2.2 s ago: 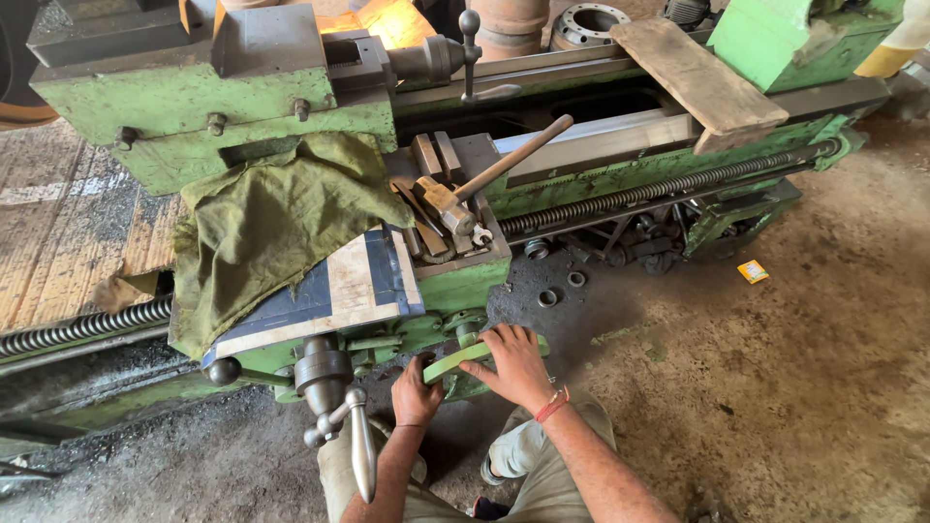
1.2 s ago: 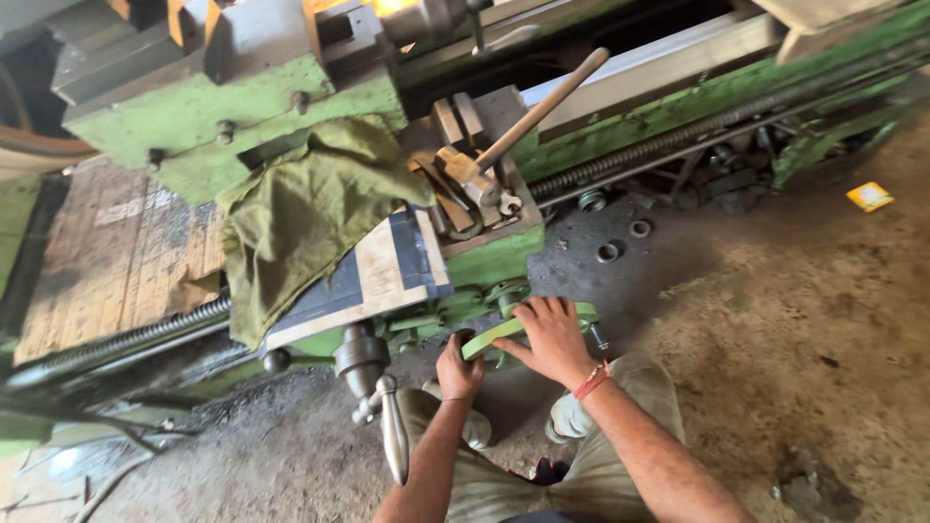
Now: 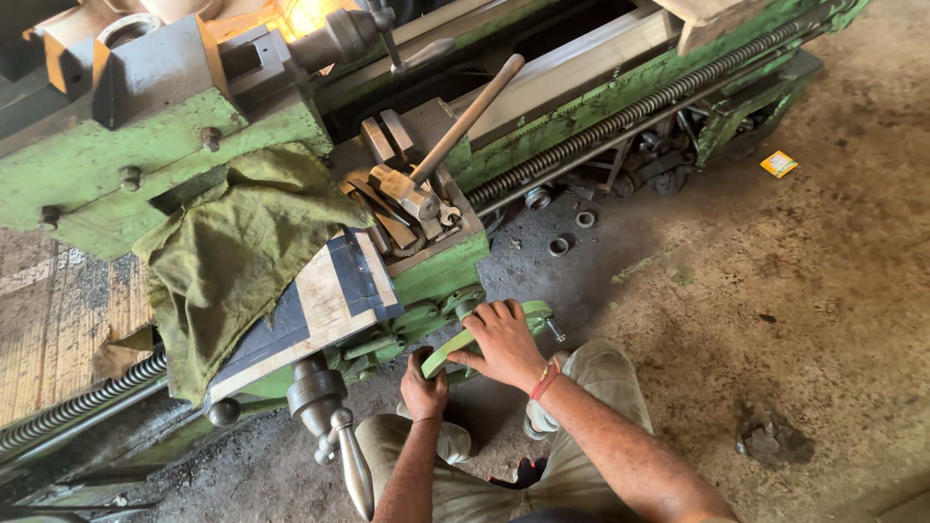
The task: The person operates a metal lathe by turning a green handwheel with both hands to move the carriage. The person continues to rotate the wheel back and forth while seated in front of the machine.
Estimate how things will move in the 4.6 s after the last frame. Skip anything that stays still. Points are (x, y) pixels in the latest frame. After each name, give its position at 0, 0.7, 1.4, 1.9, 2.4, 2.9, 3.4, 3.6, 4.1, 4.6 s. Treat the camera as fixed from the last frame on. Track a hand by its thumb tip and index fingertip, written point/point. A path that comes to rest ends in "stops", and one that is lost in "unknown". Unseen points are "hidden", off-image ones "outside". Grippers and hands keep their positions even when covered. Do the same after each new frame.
left hand: (440, 363)/(428, 348) (441, 363)/(429, 349) (439, 358)/(420, 342) (441, 360)/(429, 348) (440, 364)/(423, 345) (447, 358)/(427, 323) (448, 347)/(435, 318) (454, 347)/(434, 319) (449, 345)/(431, 322) (444, 344)/(426, 324)
right hand: (449, 359)/(469, 320) (448, 360)/(469, 323) (444, 358)/(463, 319) (445, 358)/(462, 321) (437, 357)/(456, 321) (435, 355)/(453, 331) (436, 354)/(445, 323) (461, 341)/(474, 309) (468, 338)/(484, 308) (460, 336)/(475, 308)

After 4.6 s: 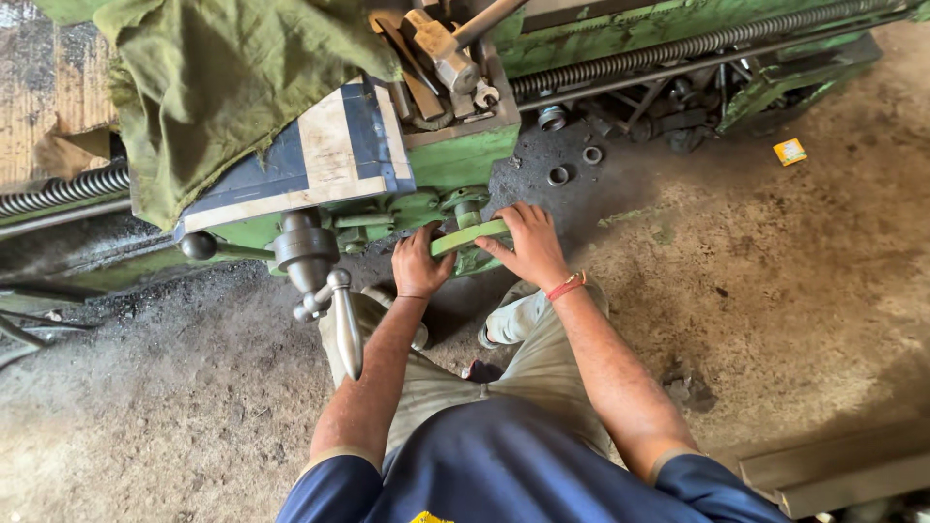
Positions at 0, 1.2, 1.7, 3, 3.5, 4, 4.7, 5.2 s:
right hand: (477, 242)/(498, 218) (478, 245)/(500, 216) (475, 250)/(493, 223) (469, 254)/(490, 225) (467, 255)/(488, 226) (467, 251)/(484, 223) (457, 247)/(480, 218) (454, 250)/(478, 218)

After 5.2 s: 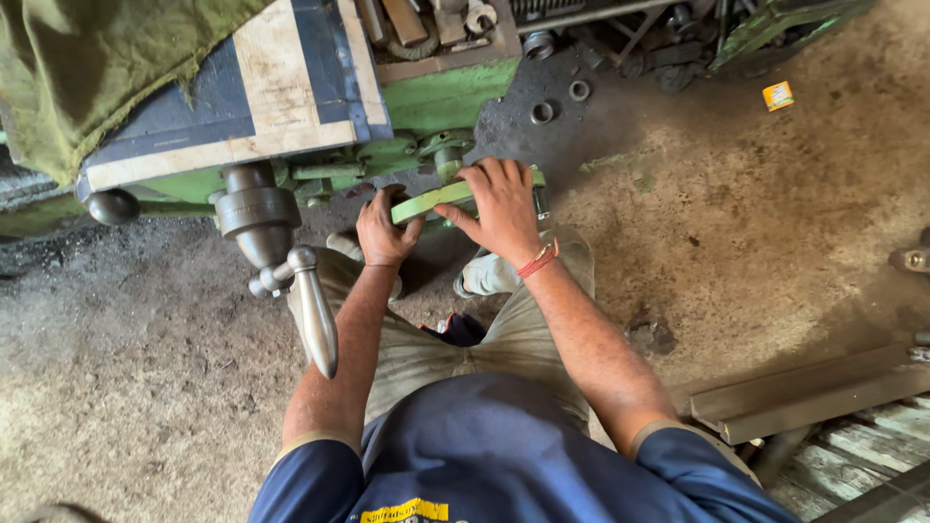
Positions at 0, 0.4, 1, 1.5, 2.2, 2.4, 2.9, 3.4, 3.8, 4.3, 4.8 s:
right hand: (435, 211)/(463, 173) (434, 212)/(462, 178) (428, 216)/(456, 179) (425, 216)/(456, 179) (423, 218)/(454, 181) (422, 217)/(453, 180) (421, 218)/(451, 181) (421, 219)/(450, 185) stops

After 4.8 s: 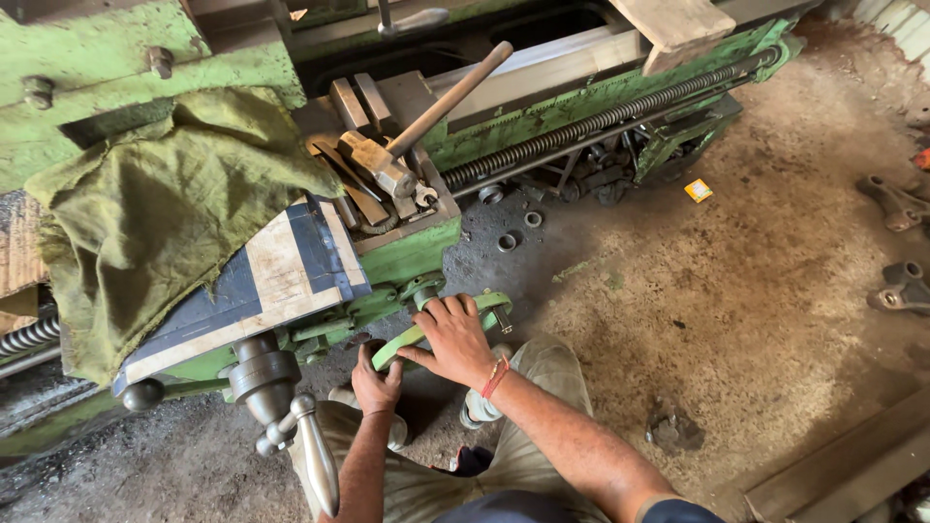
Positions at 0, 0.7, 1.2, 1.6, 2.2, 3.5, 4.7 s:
left hand: (398, 355)/(381, 343) (398, 356)/(381, 344) (403, 348)/(393, 319) (403, 349)/(387, 317) stops
right hand: (399, 354)/(421, 320) (396, 357)/(414, 322) (393, 359)/(411, 324) (405, 365)/(409, 329) (442, 336)/(439, 310) (439, 336)/(436, 310) (436, 337)/(431, 313)

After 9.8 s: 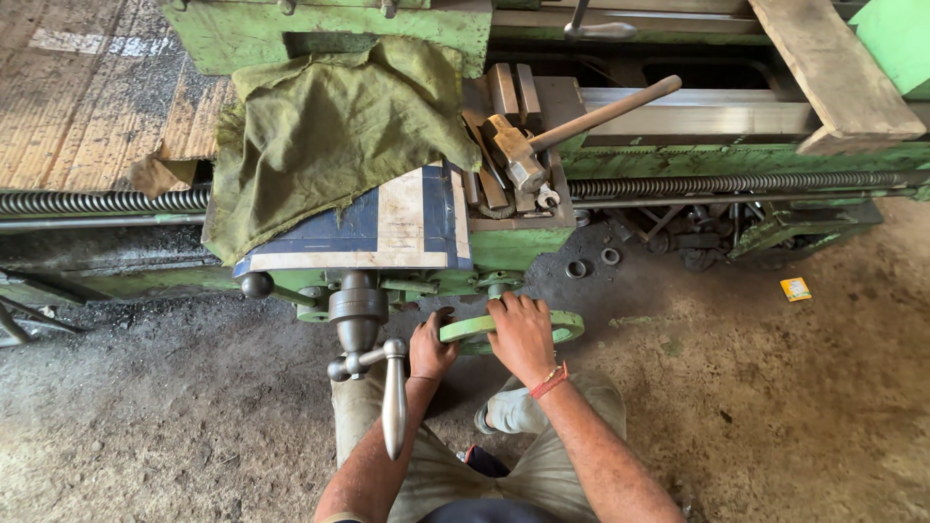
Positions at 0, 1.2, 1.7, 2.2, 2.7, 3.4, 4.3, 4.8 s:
left hand: (454, 333)/(451, 310) (461, 335)/(457, 309) (461, 330)/(464, 296) (454, 319)/(456, 295) stops

